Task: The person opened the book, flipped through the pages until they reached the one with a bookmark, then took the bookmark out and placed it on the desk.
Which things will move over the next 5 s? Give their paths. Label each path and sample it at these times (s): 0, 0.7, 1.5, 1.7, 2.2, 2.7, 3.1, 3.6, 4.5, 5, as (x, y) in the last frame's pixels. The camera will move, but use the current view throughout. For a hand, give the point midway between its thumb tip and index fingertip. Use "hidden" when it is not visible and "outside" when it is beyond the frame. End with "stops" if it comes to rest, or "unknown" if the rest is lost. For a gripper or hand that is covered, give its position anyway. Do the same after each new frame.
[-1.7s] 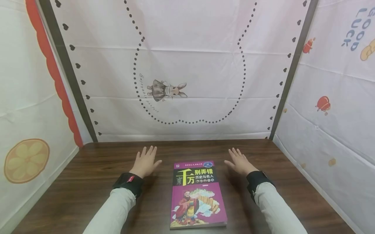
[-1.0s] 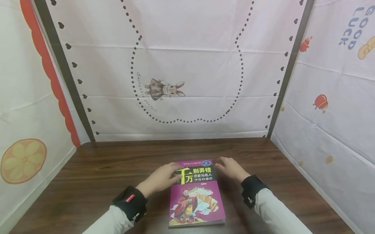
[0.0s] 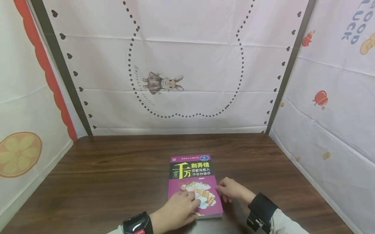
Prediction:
purple paperback book: (194, 185) (193, 183) (192, 184) (191, 185) (181, 186) (171, 186) stops
left hand: (190, 211) (202, 199) (197, 196) (186, 185) (154, 189) (140, 199) (139, 201) (147, 199) (147, 198) (156, 205)
right hand: (208, 190) (206, 184) (201, 181) (201, 186) (206, 194) (204, 199) (205, 210) (205, 209) (208, 204) (198, 192)

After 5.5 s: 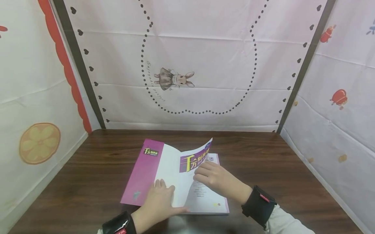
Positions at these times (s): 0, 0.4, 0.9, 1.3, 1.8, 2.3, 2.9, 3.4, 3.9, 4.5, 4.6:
left hand: (173, 200) (169, 196) (164, 184) (160, 176) (162, 195) (160, 198) (157, 192) (158, 191) (163, 190) (170, 192) (172, 194)
right hand: (190, 179) (186, 174) (208, 199) (209, 203) (210, 205) (209, 205) (208, 203) (209, 203) (214, 204) (214, 195) (212, 192)

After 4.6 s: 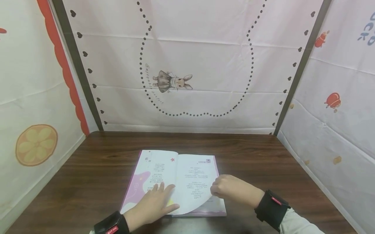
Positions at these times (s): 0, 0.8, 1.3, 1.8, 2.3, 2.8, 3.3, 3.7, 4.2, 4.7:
left hand: (170, 195) (172, 195) (164, 192) (157, 190) (144, 174) (149, 177) (152, 191) (157, 196) (160, 200) (161, 200)
right hand: (209, 193) (188, 182) (191, 175) (204, 197) (205, 205) (202, 203) (203, 207) (206, 203) (210, 204) (212, 204)

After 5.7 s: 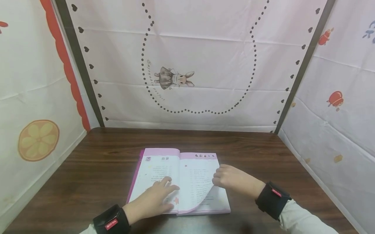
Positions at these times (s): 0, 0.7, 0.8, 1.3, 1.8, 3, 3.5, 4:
left hand: (169, 197) (177, 195) (175, 196) (171, 189) (157, 177) (157, 197) (164, 197) (163, 200)
right hand: (210, 182) (189, 174) (189, 172) (205, 191) (209, 203) stops

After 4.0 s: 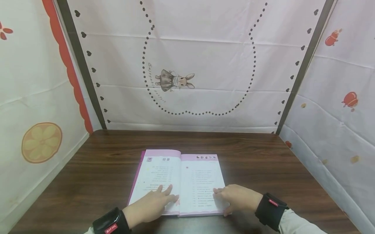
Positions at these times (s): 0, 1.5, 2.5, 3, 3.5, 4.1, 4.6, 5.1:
left hand: (164, 201) (174, 208) (169, 193) (162, 192) (165, 186) (162, 202) (161, 197) (159, 194)
right hand: (210, 204) (203, 181) (206, 197) (209, 206) (209, 206) (209, 206) (209, 205) (193, 183)

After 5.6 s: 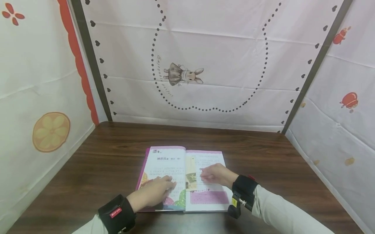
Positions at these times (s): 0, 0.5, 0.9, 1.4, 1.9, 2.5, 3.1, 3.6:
cream illustrated bookmark: (191, 173) (191, 173) (191, 173) (191, 174) (200, 174) (231, 176) (244, 179) (246, 180)
right hand: (195, 171) (192, 169) (189, 170) (186, 171) (196, 172) (225, 175) (239, 177) (241, 179)

